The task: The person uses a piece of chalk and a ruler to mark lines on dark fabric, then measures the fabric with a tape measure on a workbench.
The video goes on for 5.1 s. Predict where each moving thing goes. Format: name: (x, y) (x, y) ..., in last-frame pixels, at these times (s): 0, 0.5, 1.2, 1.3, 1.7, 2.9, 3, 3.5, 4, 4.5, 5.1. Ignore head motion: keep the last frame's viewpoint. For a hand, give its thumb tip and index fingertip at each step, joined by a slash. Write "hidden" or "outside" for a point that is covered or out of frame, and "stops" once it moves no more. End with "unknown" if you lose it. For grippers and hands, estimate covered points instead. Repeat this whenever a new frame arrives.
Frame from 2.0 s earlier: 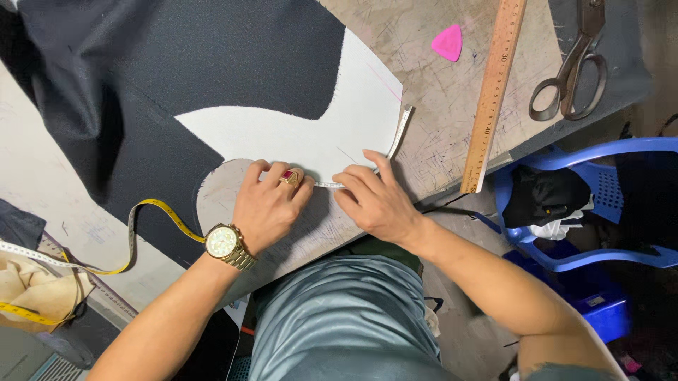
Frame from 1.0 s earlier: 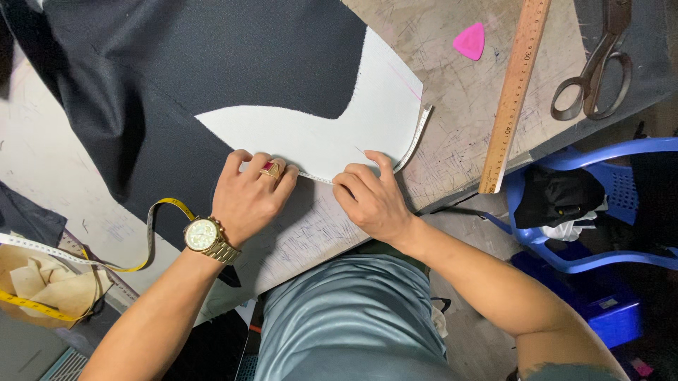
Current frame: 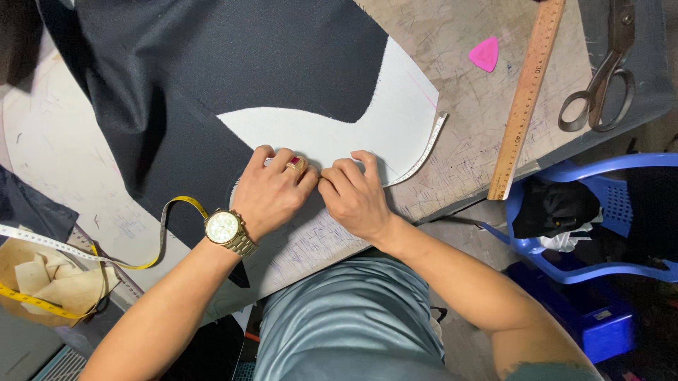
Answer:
yellow and white tape measure: (194, 202) (187, 200) (183, 199) (181, 198) (173, 197) (168, 193) (167, 193) (168, 193) (170, 198) (155, 198) (156, 192)
left hand: (308, 175)/(306, 175) (289, 169)/(291, 168) (292, 170)/(291, 167) (292, 170)/(290, 168) (273, 173)/(270, 163) (254, 163)/(260, 165) (254, 163)/(260, 164) (256, 159)/(258, 162) (258, 163)/(259, 163) (237, 182)/(230, 177) (226, 176)/(232, 179)
right hand: (324, 176)/(327, 187) (322, 175)/(325, 185) (314, 174)/(317, 182) (308, 171)/(311, 180) (301, 166)/(303, 175) (300, 165)/(300, 172) (300, 165)/(300, 173) (299, 167)/(297, 172) (264, 157)/(270, 164) (262, 163)/(267, 167) (269, 165)/(268, 165)

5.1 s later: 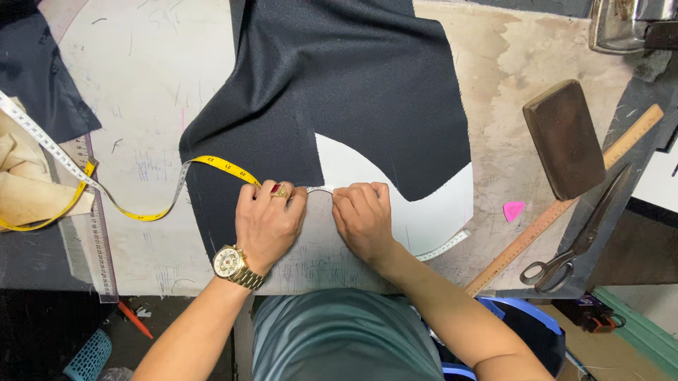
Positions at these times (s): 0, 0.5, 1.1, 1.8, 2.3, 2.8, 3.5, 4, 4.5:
yellow and white tape measure: (222, 165) (220, 163) (218, 162) (201, 179) (206, 184) (206, 179) (207, 176) (142, 233) (151, 227)
left hand: (302, 192)/(301, 195) (303, 188)/(299, 194) (301, 191)/(301, 192) (278, 201)/(270, 196) (270, 197)/(272, 199) (263, 195)/(269, 197) (266, 200)/(267, 195) (252, 216)/(245, 210) (248, 209)/(248, 210)
right hand: (333, 198)/(332, 198) (332, 199)/(332, 198) (333, 200)/(331, 197) (309, 189)/(313, 194) (310, 188)/(310, 196) (309, 187)/(310, 196) (276, 196)/(285, 199) (278, 194)/(287, 199) (284, 193)/(287, 198)

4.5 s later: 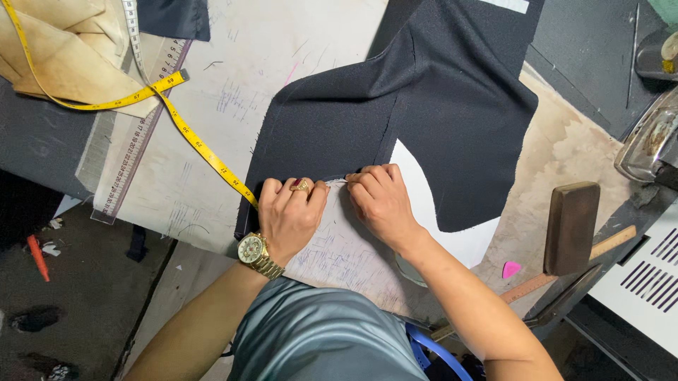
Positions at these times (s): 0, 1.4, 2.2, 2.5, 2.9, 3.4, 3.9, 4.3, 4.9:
yellow and white tape measure: (217, 164) (209, 161) (205, 160) (203, 160) (199, 165) (198, 177) (198, 178) (198, 178) (200, 191)
left hand: (325, 186)/(321, 186) (303, 198)/(300, 195) (296, 192)/(297, 197) (299, 193)/(298, 196) (295, 209)/(285, 202) (286, 207)/(280, 205) (283, 207)/(283, 207) (277, 213)/(277, 210) (255, 225)/(256, 228)
right hand: (352, 184)/(352, 190) (326, 191)/(333, 191) (327, 185)/(332, 191) (310, 196)/(316, 197) (302, 200)/(312, 199) (303, 199)/(314, 198) (292, 205)/(302, 204) (284, 210)/(294, 208) (281, 212)/(295, 209)

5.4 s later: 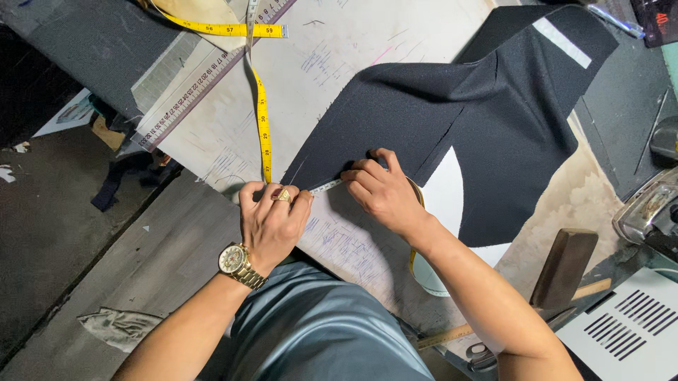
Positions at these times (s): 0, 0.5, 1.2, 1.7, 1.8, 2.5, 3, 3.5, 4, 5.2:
yellow and white tape measure: (265, 143) (266, 145) (261, 148) (262, 152) (262, 153) (244, 158) (242, 158) (236, 159) stops
left hand: (307, 193)/(305, 196) (307, 195)/(306, 197) (300, 195)/(299, 199) (299, 195)/(297, 199) (298, 196)/(297, 198) (272, 209)/(277, 210) (269, 211)/(276, 213) (263, 213)/(268, 215) stops
right hand: (343, 183)/(351, 187) (343, 186)/(352, 188) (342, 183)/(352, 187) (323, 193)/(329, 193) (314, 197)/(321, 197) (311, 197)/(320, 198) stops

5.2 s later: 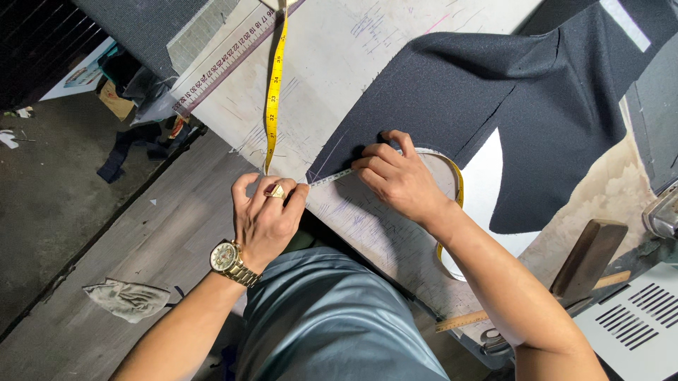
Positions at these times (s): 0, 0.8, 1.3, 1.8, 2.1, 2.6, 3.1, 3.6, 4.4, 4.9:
yellow and white tape measure: (271, 132) (270, 127) (272, 122) (283, 203) (258, 81) outside outside stops
dark fabric piece with white interfacing: (514, 107) (514, 107) (514, 107) (514, 107) (514, 107) (514, 107) (514, 107) (503, 136) outside (511, 115)
left hand: (299, 188)/(303, 189) (302, 187)/(304, 190) (306, 188)/(306, 190) (297, 186)/(312, 139) (242, 33)/(231, 31) outside (375, 236)/(381, 234) (626, 63)/outside unknown
right hand: (355, 171)/(361, 176) (356, 171)/(363, 176) (356, 167)/(365, 175) (191, 285)/(194, 294) (310, 276)/(307, 282) (367, 257)/(370, 252) (360, 259)/(377, 233) (506, 270)/(516, 277) outside (514, 302)/(528, 307)

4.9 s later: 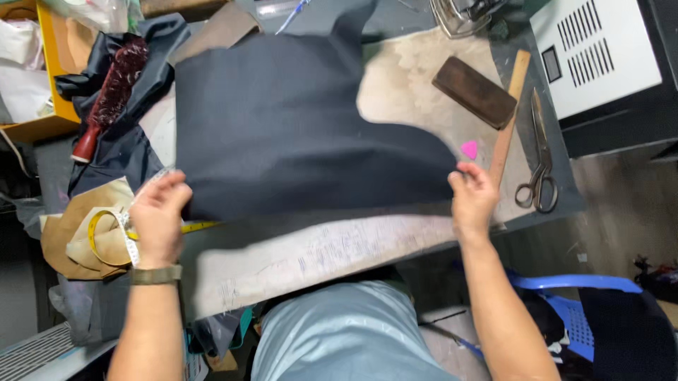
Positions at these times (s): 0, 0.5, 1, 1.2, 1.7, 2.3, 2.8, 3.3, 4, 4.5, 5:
dark fabric piece with white interfacing: (291, 132) (295, 180) (312, 180) (301, 166) stops
clear plastic ruler: (165, 251) (165, 251) (165, 251) (165, 251) (165, 251) (165, 251) (174, 259) (218, 222) (288, 165) (325, 137) (334, 131)
pink triangular tailor's chalk: (469, 150) (469, 150) (469, 150) (469, 150) (469, 150) (469, 150) (469, 150) (462, 151) (400, 209) (401, 196) (371, 151)
left hand: (189, 188)/(178, 173) (205, 238)/(204, 223) (320, 89)/(336, 65) (335, 151)/(343, 141) (319, 165)/(325, 154) (295, 241)/(294, 228) (188, 306)/(172, 306) unknown
right hand: (452, 174)/(463, 164) (429, 216)/(445, 201) (366, 232)/(368, 227) (365, 225)/(368, 217) (351, 251)/(350, 243) (329, 264)/(327, 256) (443, 172)/(441, 176) (461, 159)/(466, 145) (394, 207)/(394, 204) (393, 194)/(392, 192) (373, 149)/(373, 147)

